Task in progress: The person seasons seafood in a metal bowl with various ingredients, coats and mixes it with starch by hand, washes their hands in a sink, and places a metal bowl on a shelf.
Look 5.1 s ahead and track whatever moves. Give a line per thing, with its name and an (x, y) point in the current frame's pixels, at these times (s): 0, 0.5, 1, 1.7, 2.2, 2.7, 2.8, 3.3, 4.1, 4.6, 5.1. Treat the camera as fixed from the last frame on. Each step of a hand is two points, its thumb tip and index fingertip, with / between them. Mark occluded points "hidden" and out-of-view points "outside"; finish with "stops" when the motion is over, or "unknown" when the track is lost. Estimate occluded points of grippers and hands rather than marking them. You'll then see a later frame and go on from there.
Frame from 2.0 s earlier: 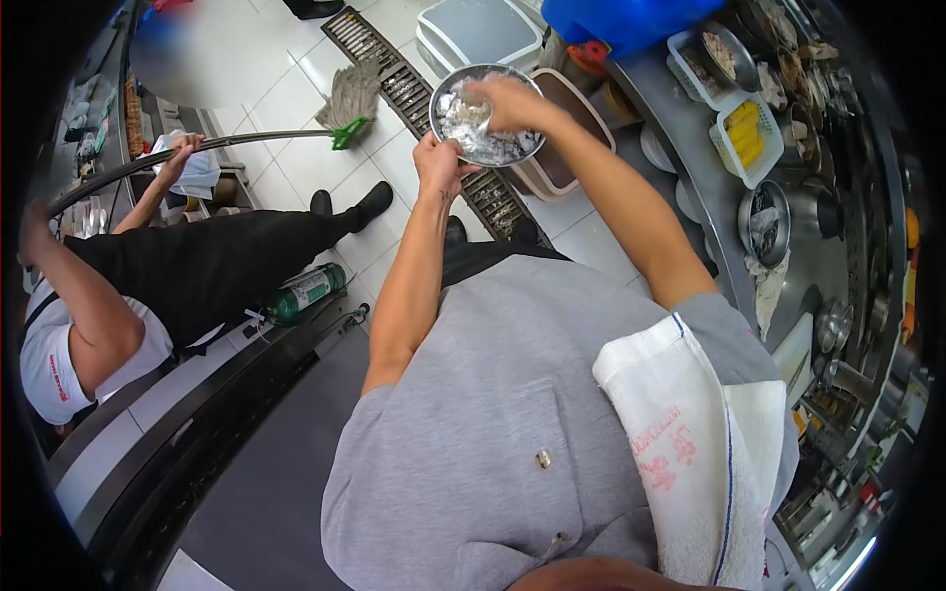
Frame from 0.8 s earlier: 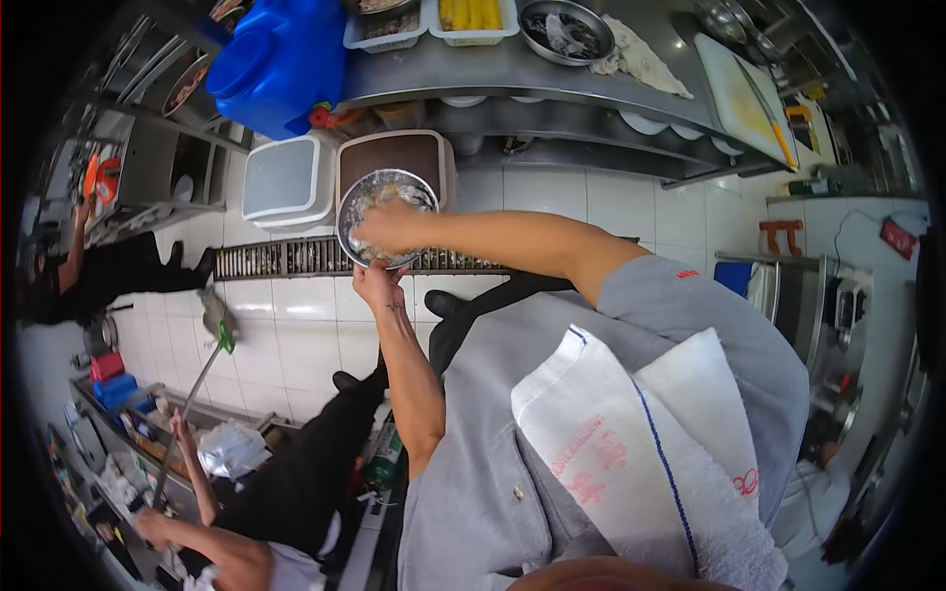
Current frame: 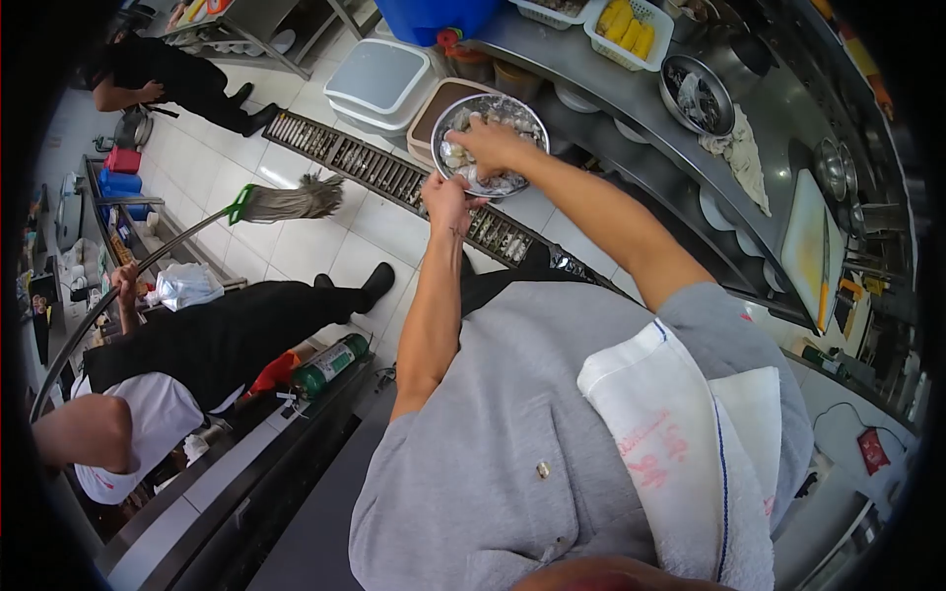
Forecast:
metal bowl of seafood: (491, 145) (508, 118) (562, 75) (562, 59) stops
left hand: (462, 181)/(462, 169) (472, 147)/(473, 132) (529, 98)/(530, 86) (528, 71)/(534, 62) stops
right hand: (483, 169)/(452, 142) (506, 144)/(481, 101) (558, 98)/(540, 60) (546, 84)/(537, 45) (569, 55)/(552, 39) (570, 77)/(545, 50) (571, 68)/(550, 49) (569, 85)/(555, 43) (553, 69)/(540, 35) (565, 59)/(550, 38) (561, 72)/(543, 45)

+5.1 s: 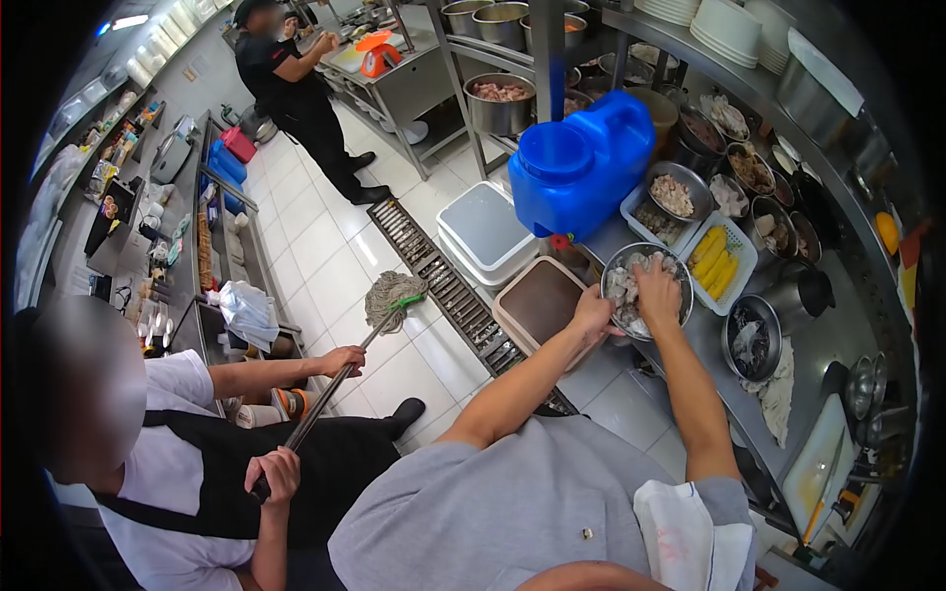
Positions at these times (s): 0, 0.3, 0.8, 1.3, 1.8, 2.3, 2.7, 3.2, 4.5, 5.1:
right hand: (642, 303)/(636, 272) (643, 306)/(638, 263) (650, 290)/(642, 264) (639, 310)/(637, 265) (654, 307)/(641, 268) (653, 294)/(640, 273) (637, 300)/(625, 273) (633, 297)/(617, 276) (640, 291)/(635, 250) (665, 284)/(657, 259)

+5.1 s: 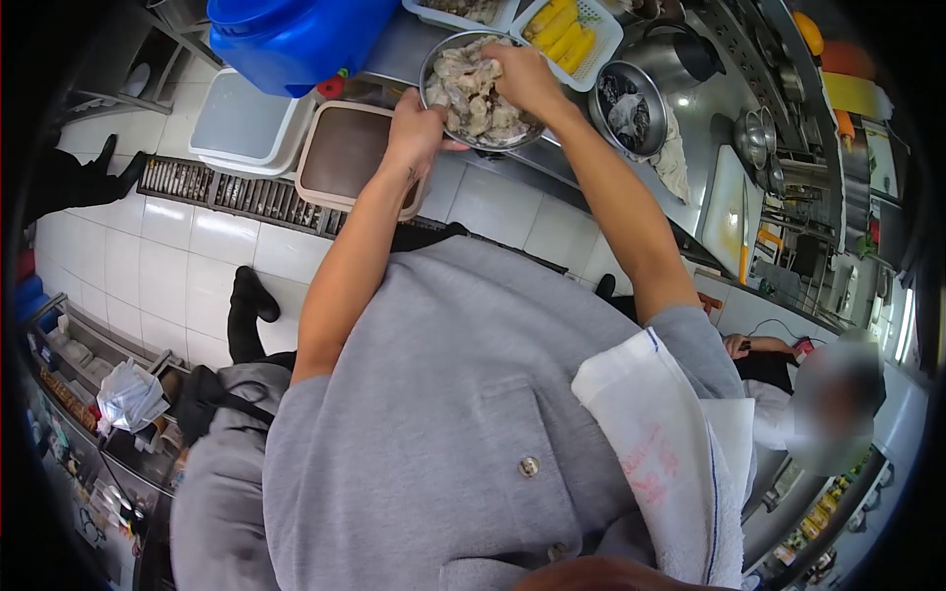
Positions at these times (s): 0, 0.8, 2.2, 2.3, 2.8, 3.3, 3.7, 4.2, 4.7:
right hand: (502, 75)/(480, 49) (499, 83)/(462, 58) (508, 100)/(498, 63) (510, 94)/(495, 59) (474, 106)/(459, 59) (502, 98)/(477, 66) (451, 92)/(444, 76) (504, 108)/(461, 68) (488, 76)/(473, 66)

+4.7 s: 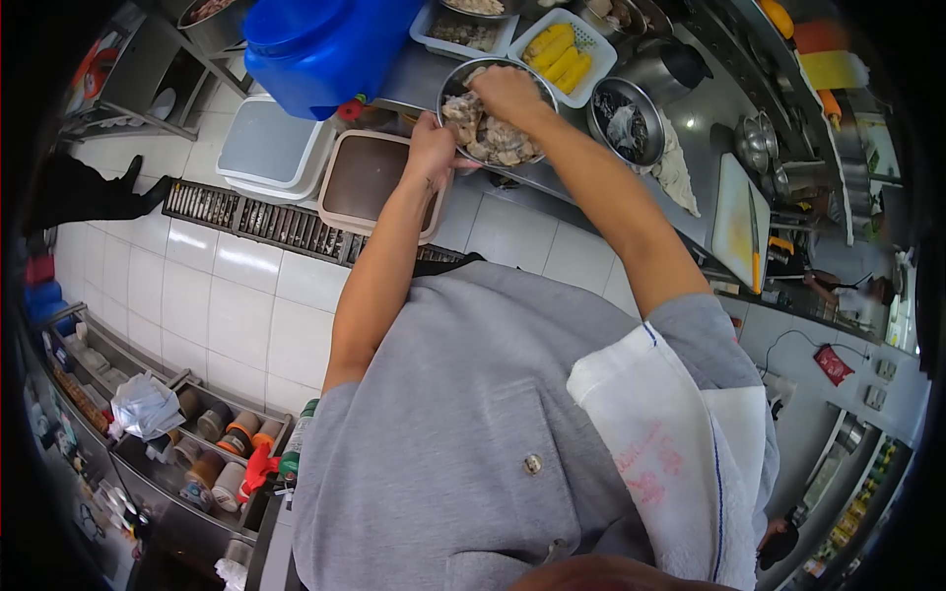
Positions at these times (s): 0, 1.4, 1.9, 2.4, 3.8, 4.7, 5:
right hand: (490, 98)/(476, 91) (515, 108)/(475, 82) (503, 102)/(483, 82) (461, 120)/(456, 107) (494, 112)/(474, 91) (481, 126)/(488, 87) (497, 115)/(492, 81)

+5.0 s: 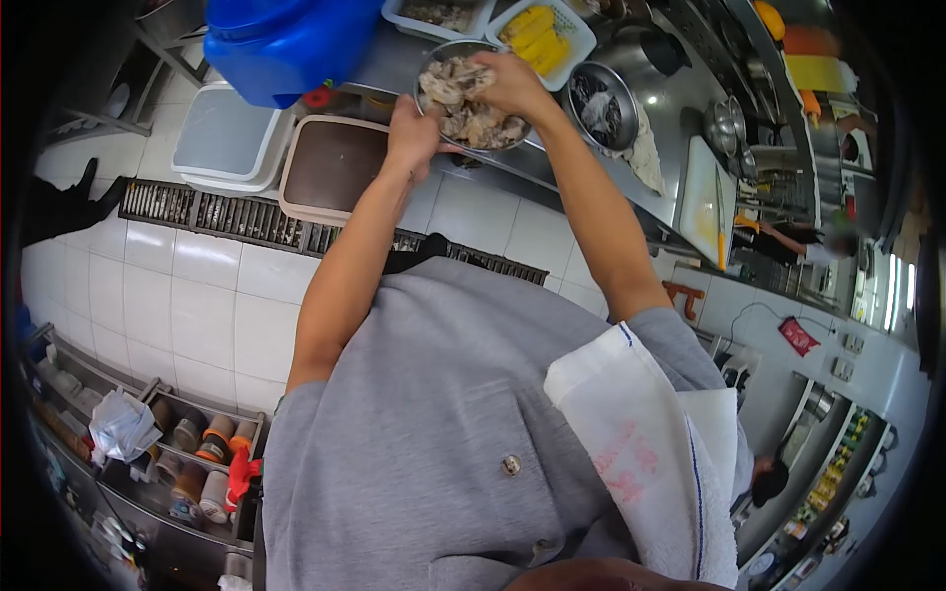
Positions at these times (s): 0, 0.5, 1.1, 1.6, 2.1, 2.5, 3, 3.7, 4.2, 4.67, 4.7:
right hand: (472, 100)/(467, 63) (477, 121)/(461, 82) (493, 112)/(468, 68) (484, 103)/(467, 62) (463, 108)/(449, 88) (490, 125)/(460, 108) (484, 85)/(465, 70) (492, 90)/(470, 71) (451, 99)/(434, 78) (444, 112)/(428, 93) (443, 107)/(432, 90)

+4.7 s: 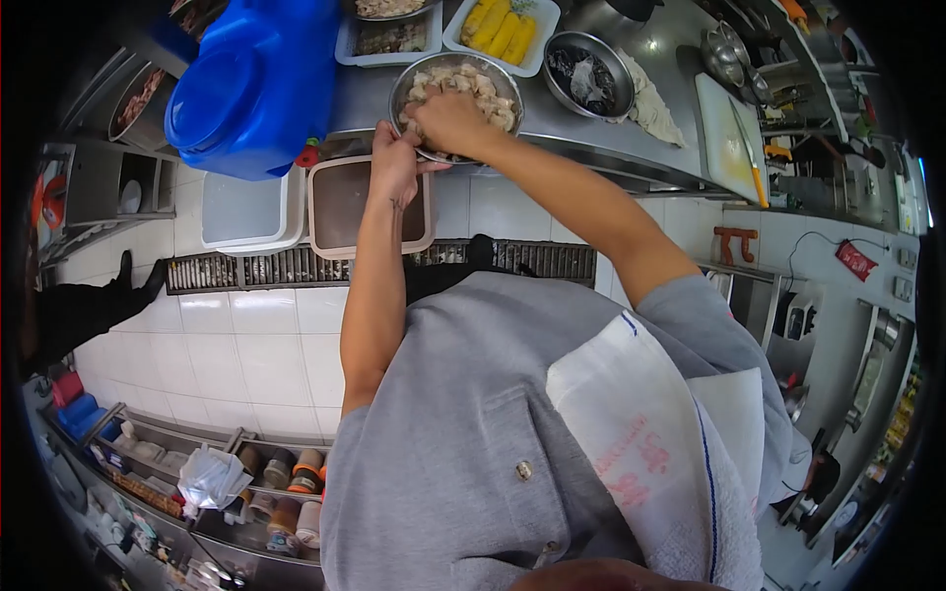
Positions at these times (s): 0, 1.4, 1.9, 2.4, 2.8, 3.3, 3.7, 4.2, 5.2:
metal bowl of seafood: (457, 108) (640, 217) (698, 176) (689, 93) (694, 79) (694, 79) hidden hidden hidden
left hand: (418, 135)/(411, 130) (619, 229)/(615, 218) (691, 183)/(687, 173) (687, 108)/(679, 104) (741, 128)/(733, 120) (812, 175)/(813, 169) (826, 157)/(829, 155) (758, 130)/(753, 129) (800, 78)/(799, 78)
right hand: (428, 128)/(412, 115) (622, 223)/(622, 183) (734, 184)/(735, 162) (790, 193)/(788, 186) (795, 272)/(795, 268) (823, 235)/(822, 231) (823, 207)/(823, 205) (823, 165)/(822, 162) (822, 127)/(821, 125)

